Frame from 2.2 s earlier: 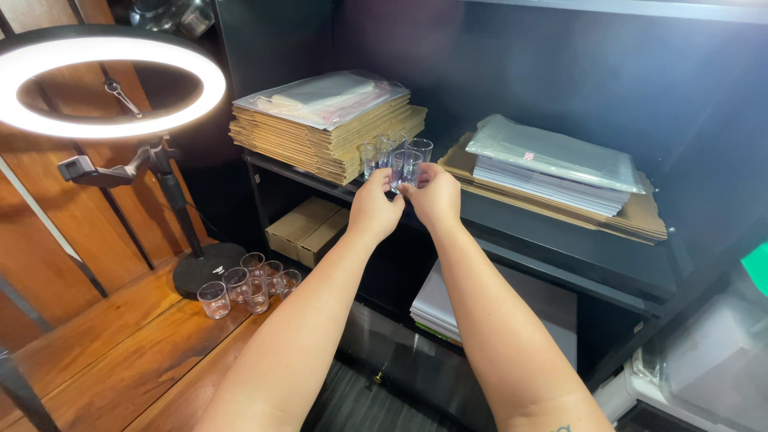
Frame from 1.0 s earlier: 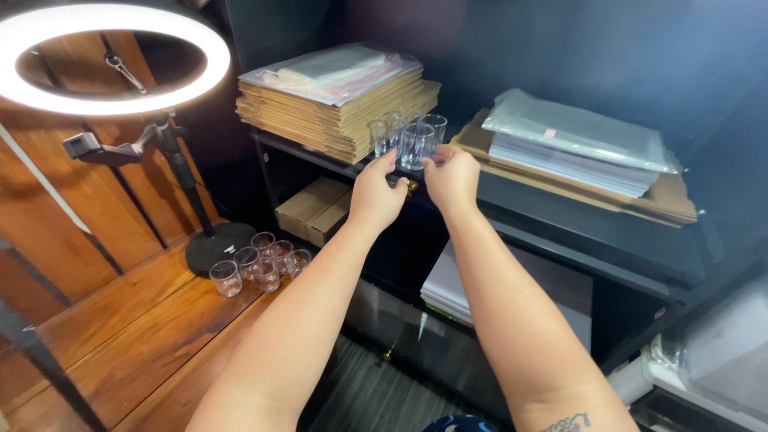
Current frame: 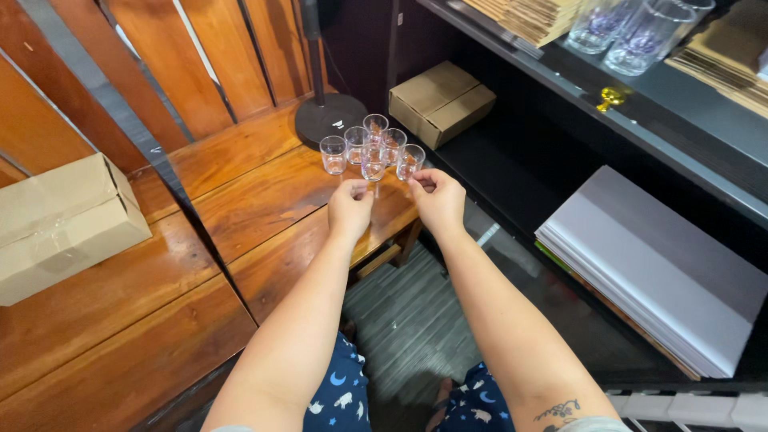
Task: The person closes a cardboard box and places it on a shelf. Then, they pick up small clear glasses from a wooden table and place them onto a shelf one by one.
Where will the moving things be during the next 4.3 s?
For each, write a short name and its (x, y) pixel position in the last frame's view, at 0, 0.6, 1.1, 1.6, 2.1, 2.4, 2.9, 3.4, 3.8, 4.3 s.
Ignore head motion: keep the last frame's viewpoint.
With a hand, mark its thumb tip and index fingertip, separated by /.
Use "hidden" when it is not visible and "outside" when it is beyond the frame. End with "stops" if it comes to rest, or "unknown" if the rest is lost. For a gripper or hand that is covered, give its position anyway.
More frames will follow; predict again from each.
small clear glass: (373, 162) (373, 162) (369, 166) (386, 173) (491, 146) (604, 102) (715, 49) (711, 48) (703, 43) (694, 40)
left hand: (371, 193)/(366, 186) (362, 189)/(353, 159) (361, 191)/(358, 162) (368, 192)/(370, 171) (460, 180)/(465, 140) (562, 141)/(577, 95) (664, 99)/(685, 45) (667, 99)/(681, 54) (666, 103)/(681, 57) (661, 108)/(678, 64)
right hand: (410, 183)/(413, 177) (368, 184)/(389, 164) (366, 188)/(382, 166) (380, 193)/(398, 172) (473, 171)/(504, 140) (574, 129)/(619, 101) (684, 78)/(730, 56) (671, 74)/(715, 57) (665, 75)/(698, 60) (670, 72)/(701, 63)

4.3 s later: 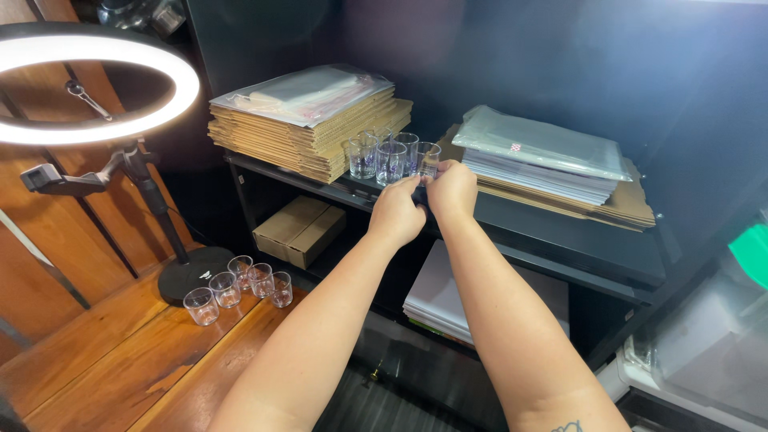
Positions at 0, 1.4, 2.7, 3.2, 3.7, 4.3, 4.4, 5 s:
small clear glass: (202, 306) (202, 306) (201, 312) (210, 317) (265, 290) (414, 214) (427, 206) (466, 172)
left hand: (418, 207)/(418, 178) (235, 333)/(234, 323) (201, 336)/(186, 312) (197, 338)/(198, 320) (243, 317)/(245, 294) (393, 241)/(395, 216) (405, 230)/(409, 209) (448, 201)/(451, 170)
right hand: (423, 181)/(438, 172) (289, 303)/(291, 297) (203, 333)/(219, 303) (204, 337)/(221, 310) (253, 314)/(273, 282) (400, 236)/(428, 211) (414, 226)/(443, 202) (457, 187)/(483, 172)

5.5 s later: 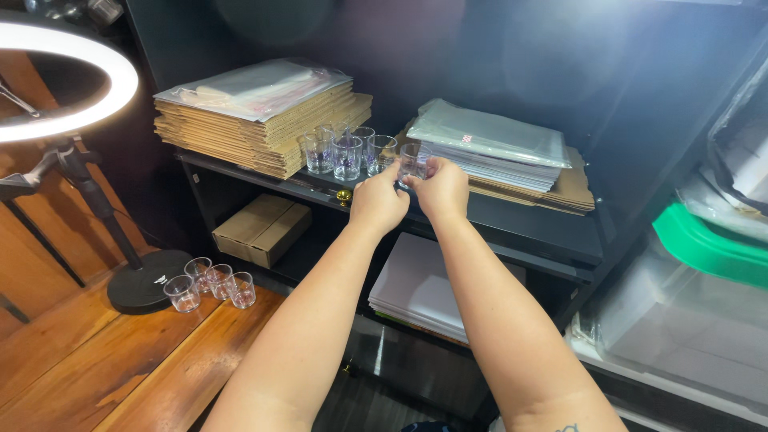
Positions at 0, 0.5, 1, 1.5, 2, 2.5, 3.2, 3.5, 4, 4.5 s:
small clear glass: (241, 289) (241, 289) (241, 289) (241, 289) (241, 289) (241, 291) (244, 293) (255, 280) (324, 224) (391, 169)
left hand: (399, 191)/(396, 162) (398, 195)/(394, 165) (370, 212)/(370, 179) (262, 316)/(268, 308) (224, 318)/(225, 311) (231, 315)/(220, 292) (231, 320)/(226, 294) (240, 309)/(237, 282) (310, 259)/(302, 224) (373, 198)/(372, 165)
right hand: (407, 181)/(429, 165) (406, 179)/(429, 167) (421, 176)/(443, 163) (288, 278)/(292, 269) (254, 314)/(262, 302) (236, 312)/(256, 281) (240, 312)/(253, 286) (249, 301)/(263, 274) (315, 252)/(333, 221) (381, 191)/(405, 167)

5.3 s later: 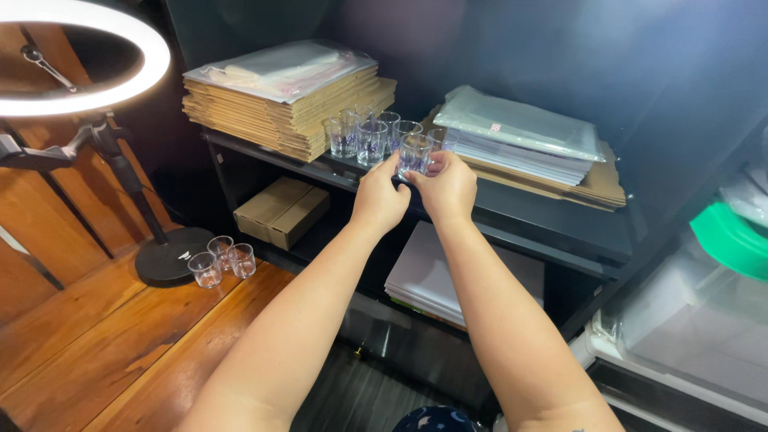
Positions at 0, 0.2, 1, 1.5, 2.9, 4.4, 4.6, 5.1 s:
small clear glass: (241, 260) (241, 260) (241, 260) (241, 260) (278, 268) (478, 160) stops
left hand: (401, 187)/(396, 153) (396, 186)/(390, 152) (273, 291)/(277, 284) (243, 291)/(236, 281) (271, 290)/(267, 272) (465, 195)/(459, 168) stops
right hand: (407, 177)/(432, 158) (411, 177)/(437, 159) (297, 275)/(299, 266) (260, 287)/(271, 274) (274, 286)/(287, 261) (470, 178)/(492, 162) stops

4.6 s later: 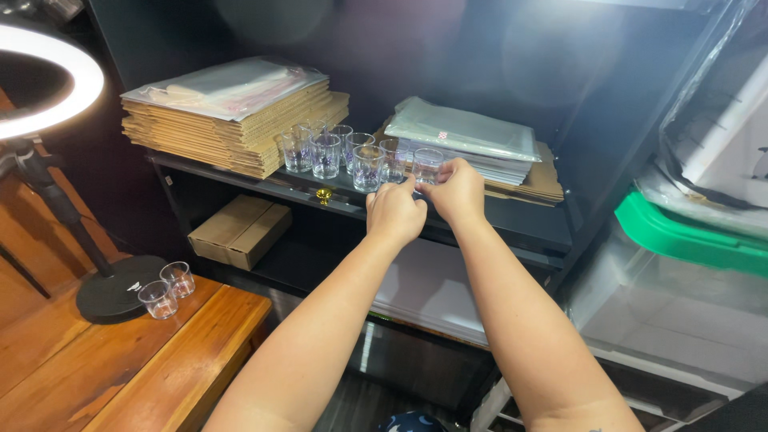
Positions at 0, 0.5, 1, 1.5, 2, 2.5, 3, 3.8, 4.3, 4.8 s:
small clear glass: (158, 300) (158, 300) (158, 300) (158, 300) (158, 300) (158, 300) (153, 308) (166, 315) (246, 276) (377, 202)
left hand: (415, 203)/(410, 179) (416, 203)/(410, 183) (414, 226)/(407, 193) (307, 312)/(305, 299) (200, 337)/(201, 330) (156, 334)/(131, 314) (163, 335)/(139, 311) (166, 336)/(152, 314) (231, 300)/(229, 277) (369, 237)/(362, 199)
right hand: (420, 188)/(441, 172) (416, 186)/(439, 175) (420, 189)/(440, 177) (297, 294)/(301, 280) (211, 340)/(214, 331) (165, 325)/(188, 298) (153, 330)/(168, 299) (161, 331)/(178, 303) (239, 301)/(261, 271) (369, 224)/(394, 198)

